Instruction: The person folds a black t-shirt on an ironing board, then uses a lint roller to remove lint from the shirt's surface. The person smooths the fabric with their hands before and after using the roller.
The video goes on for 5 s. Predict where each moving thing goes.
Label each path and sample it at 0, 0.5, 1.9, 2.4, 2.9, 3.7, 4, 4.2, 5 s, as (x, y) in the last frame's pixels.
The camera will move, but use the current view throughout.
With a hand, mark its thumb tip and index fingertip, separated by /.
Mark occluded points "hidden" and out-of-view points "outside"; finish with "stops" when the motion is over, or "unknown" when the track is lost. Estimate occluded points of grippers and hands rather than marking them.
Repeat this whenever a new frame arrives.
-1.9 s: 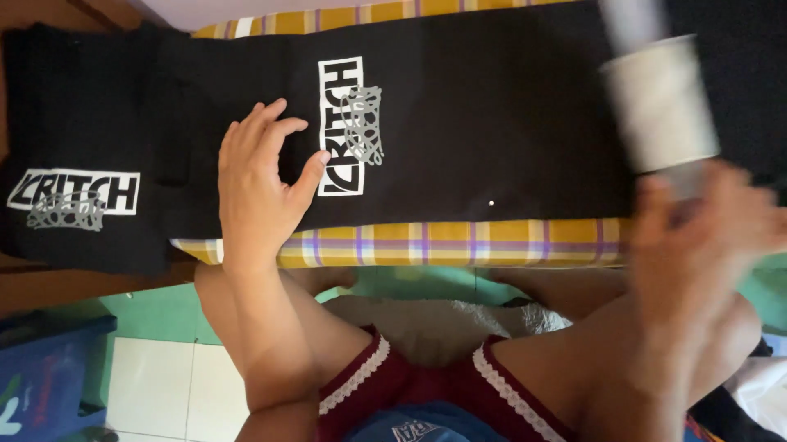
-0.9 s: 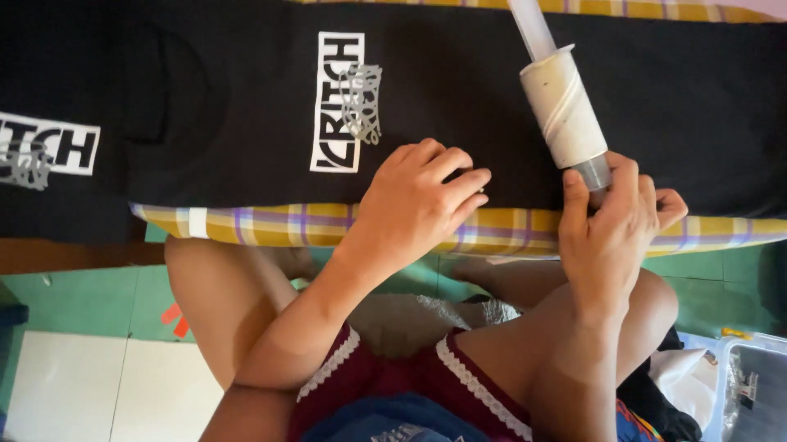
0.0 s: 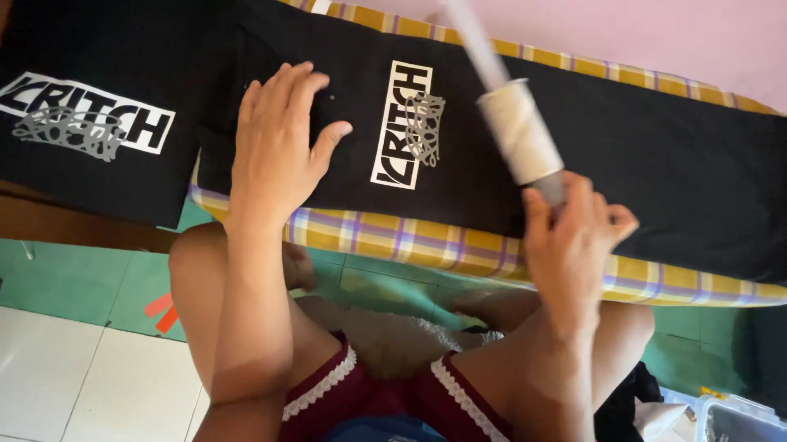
lint roller with white roll and clear cover: (518, 126) (686, 153) hidden (579, 137) (685, 140) (688, 158) (509, 148) (617, 140) (525, 148)
left hand: (343, 120)/(323, 84) (323, 119)/(309, 86) (326, 122)/(314, 124) (322, 125)/(309, 134) outside (380, 135)/(360, 75) (376, 130)/(357, 75) (373, 127)/(356, 80) (364, 127)/(354, 93)
right hand: (532, 191)/(553, 187) (668, 213)/(695, 222) unknown

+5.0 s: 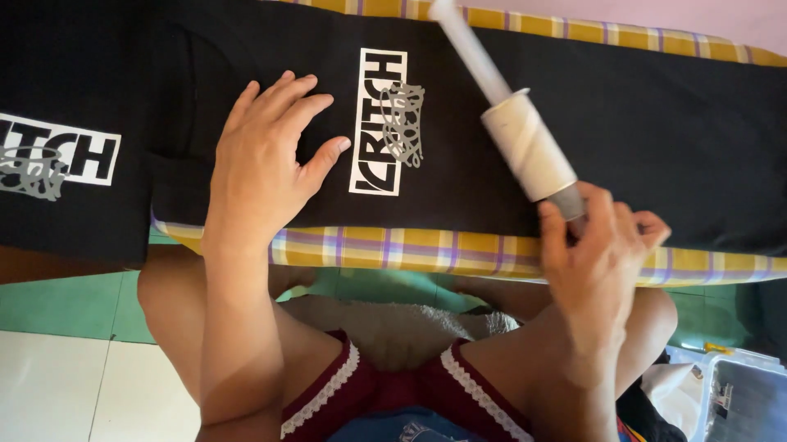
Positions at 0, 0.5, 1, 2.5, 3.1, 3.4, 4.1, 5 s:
lint roller with white roll and clear cover: (526, 141) (621, 123) (620, 126) (653, 128) (600, 135) (754, 140) hidden hidden
right hand: (549, 202)/(572, 196) (621, 190)/(646, 192) (629, 186)/(650, 189) (662, 192)/(681, 196) (621, 196)/(640, 195) (733, 199)/(766, 201) unknown

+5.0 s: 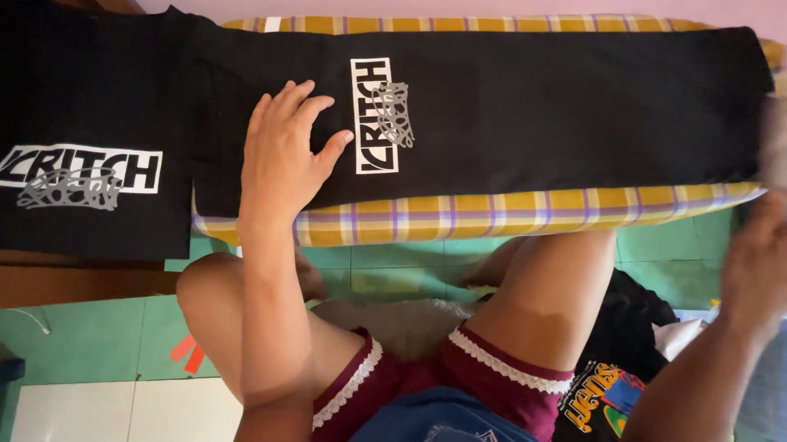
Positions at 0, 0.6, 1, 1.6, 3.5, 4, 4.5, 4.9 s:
lint roller with white roll and clear cover: hidden (598, 87) (632, 76) hidden hidden (557, 24) outside outside
left hand: (345, 132)/(328, 102) (347, 128)/(329, 95) (348, 127)/(332, 95) (347, 128)/(330, 97) (346, 129)/(330, 99) (303, 106)/(296, 99) (316, 106)/(281, 70) (206, 87)/(218, 89)

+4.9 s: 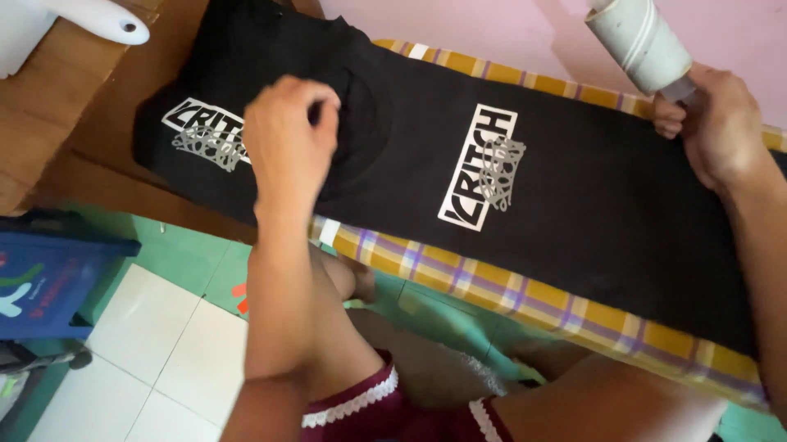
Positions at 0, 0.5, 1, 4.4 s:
lint roller with white roll and clear cover: (636, 43) (656, 52) (677, 67) (577, 99)
left hand: (326, 102)/(334, 106) (339, 71)/(321, 86) (509, 210)/(511, 135) (484, 233)/(471, 120)
right hand: (684, 70)/(670, 98) (708, 72)/(675, 94) (733, 84)/(711, 105) (538, 214)/(525, 158)

